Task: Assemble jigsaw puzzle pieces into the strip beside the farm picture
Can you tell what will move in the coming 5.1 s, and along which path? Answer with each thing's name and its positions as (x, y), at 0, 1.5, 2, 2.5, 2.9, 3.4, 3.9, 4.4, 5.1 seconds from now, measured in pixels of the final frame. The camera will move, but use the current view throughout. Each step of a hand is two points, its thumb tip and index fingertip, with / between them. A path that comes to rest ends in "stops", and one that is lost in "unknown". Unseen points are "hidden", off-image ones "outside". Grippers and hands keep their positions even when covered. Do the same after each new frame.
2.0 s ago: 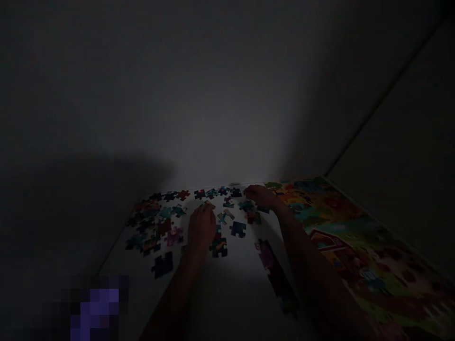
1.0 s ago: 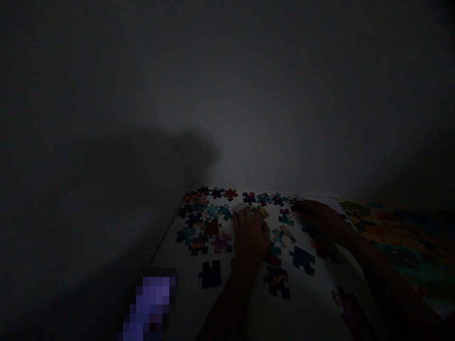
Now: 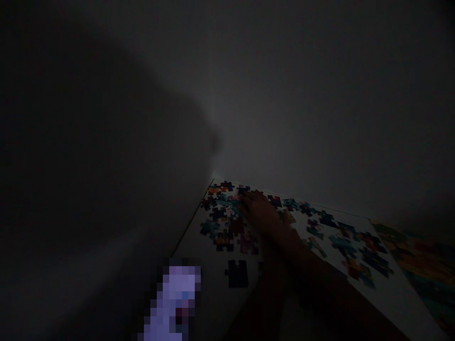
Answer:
teal patterned puzzle piece: hidden (306, 243) outside outside outside outside outside outside outside
right hand: (238, 206)/(236, 197) (314, 245)/(310, 240) outside outside outside outside outside outside outside

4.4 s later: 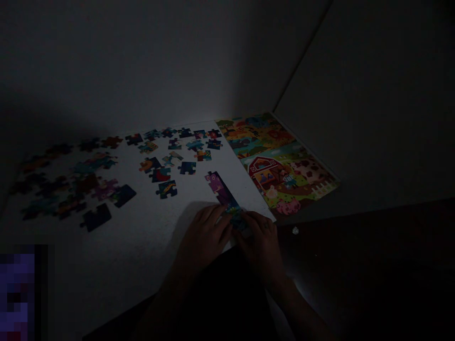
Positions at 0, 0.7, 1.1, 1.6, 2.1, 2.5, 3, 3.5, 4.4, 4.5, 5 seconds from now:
teal patterned puzzle piece: (239, 221) (238, 221) (181, 223) (125, 207) (117, 210) (124, 214) (133, 218) stops
left hand: (228, 225)/(234, 217) (226, 223)/(232, 213) (149, 245)/(161, 225) (130, 232)/(133, 214) (124, 231)/(114, 213) (132, 231)/(125, 211) (144, 236)/(145, 219) (135, 237)/(139, 222) (134, 235)/(136, 219) stops
right hand: (236, 229)/(239, 214) (240, 230)/(241, 216) (180, 222)/(186, 207) (125, 196)/(131, 184) (126, 207)/(126, 201) (91, 199)/(85, 198) (110, 181)/(113, 176) (94, 187)/(89, 184) (126, 161)/(125, 155) (123, 162)/(121, 154) (97, 182)/(80, 175)

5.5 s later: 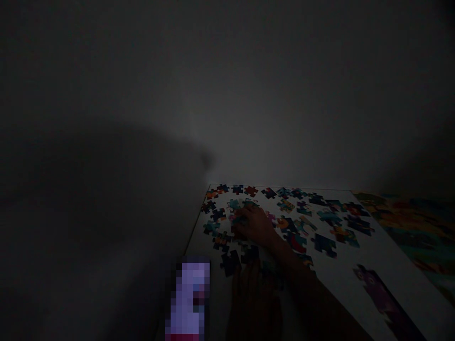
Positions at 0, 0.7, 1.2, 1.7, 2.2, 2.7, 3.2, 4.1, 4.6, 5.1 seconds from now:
dark puzzle piece with yellow streak: hidden (304, 262) (300, 258) (297, 254) (294, 250) (297, 266) (272, 244) (266, 237) stops
dark blue puzzle piece: (324, 245) (324, 245) (324, 245) (324, 245) (324, 245) hidden hidden (329, 237) (321, 235) (315, 240)
left hand: (265, 298)/(272, 274) (266, 299)/(277, 279) (266, 293)/(274, 277) (268, 293)/(274, 281) (274, 252)/(281, 243) (296, 273)/(296, 257) (268, 252)/(273, 241) (269, 249)/(274, 235) (296, 264)/(301, 253) (295, 263)/(301, 255)
right hand: (238, 225)/(235, 215) (236, 215)/(235, 207) (280, 233)/(273, 227) (296, 250)/(292, 235) (291, 257)/(285, 241) (312, 249)/(301, 238) (304, 249)/(301, 233) (337, 242)/(328, 234) (333, 251)/(325, 238) (370, 246)/(350, 235)

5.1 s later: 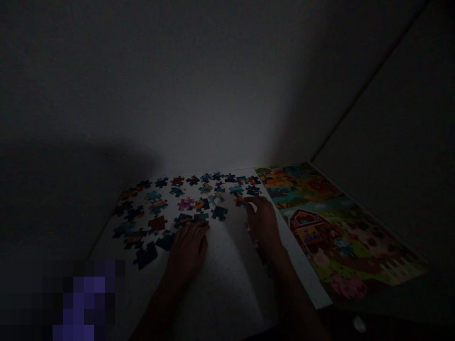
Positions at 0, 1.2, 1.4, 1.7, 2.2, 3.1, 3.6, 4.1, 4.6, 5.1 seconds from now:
left hand: (202, 236)/(210, 228) (220, 220)/(223, 206) (221, 220)/(223, 206) (221, 220)/(224, 208) (205, 212)/(211, 206) (227, 222)/(228, 211) (225, 222)/(229, 212) (225, 222)/(228, 212) (225, 222)/(228, 212) (215, 213)/(219, 206)
right hand: (249, 206)/(241, 201) (263, 190)/(255, 187) (263, 190)/(258, 187) (257, 192)/(255, 188) (253, 192)/(253, 187) (249, 194)/(249, 187) (246, 197)/(245, 189) (241, 201)/(243, 188) (256, 189)/(250, 186) (257, 191)/(250, 187)

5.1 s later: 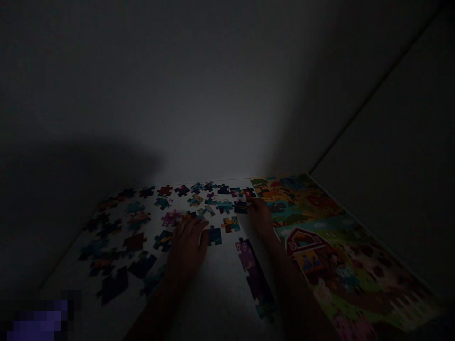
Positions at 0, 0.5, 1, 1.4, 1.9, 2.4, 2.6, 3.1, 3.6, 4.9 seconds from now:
pale multicolored puzzle piece: (205, 212) (205, 212) (205, 212) (205, 212) (214, 218) (255, 293) outside outside outside outside
left hand: (203, 231)/(208, 222) (202, 232)/(208, 221) (193, 229)/(202, 221) (202, 225)/(200, 215) (206, 223)/(208, 214) (231, 263)/(228, 255) (252, 318)/(248, 309) (263, 335)/(266, 332) (261, 326)/(267, 311) (256, 325)/(268, 313)
right hand: (252, 206)/(245, 200) (251, 205)/(245, 199) (243, 202)/(242, 196) (246, 201)/(242, 196) (250, 201)/(245, 197) (264, 196)/(257, 193) (281, 263)/(272, 250) outside/(279, 317) outside/(284, 318) outside/(284, 314)

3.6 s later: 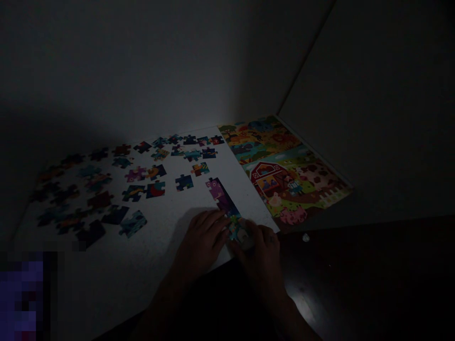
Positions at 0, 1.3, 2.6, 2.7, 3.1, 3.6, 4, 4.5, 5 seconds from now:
joined purple puzzle strip: (224, 200) (224, 200) (222, 204) (222, 205) (211, 217) (193, 230) (190, 229) (200, 228) (210, 218)
pale multicolored puzzle piece: (240, 231) (244, 232) (256, 223) (256, 224) (253, 222) (241, 213) (240, 200) (241, 198) (225, 175)
left hand: (225, 230)/(231, 220) (222, 230)/(232, 222) (226, 229)/(229, 214) (227, 230)/(229, 215) (211, 246)/(215, 230) (195, 265)/(194, 250) (190, 259)/(193, 238) (212, 256)/(204, 232) (215, 243)/(207, 219)
right hand: (232, 241)/(244, 222) (238, 236)/(244, 220) (259, 224)/(260, 222) (258, 223)/(258, 221) (255, 223)/(255, 219) (243, 216)/(245, 205) (241, 200)/(245, 193) (240, 199)/(249, 184) (225, 180)/(229, 167)

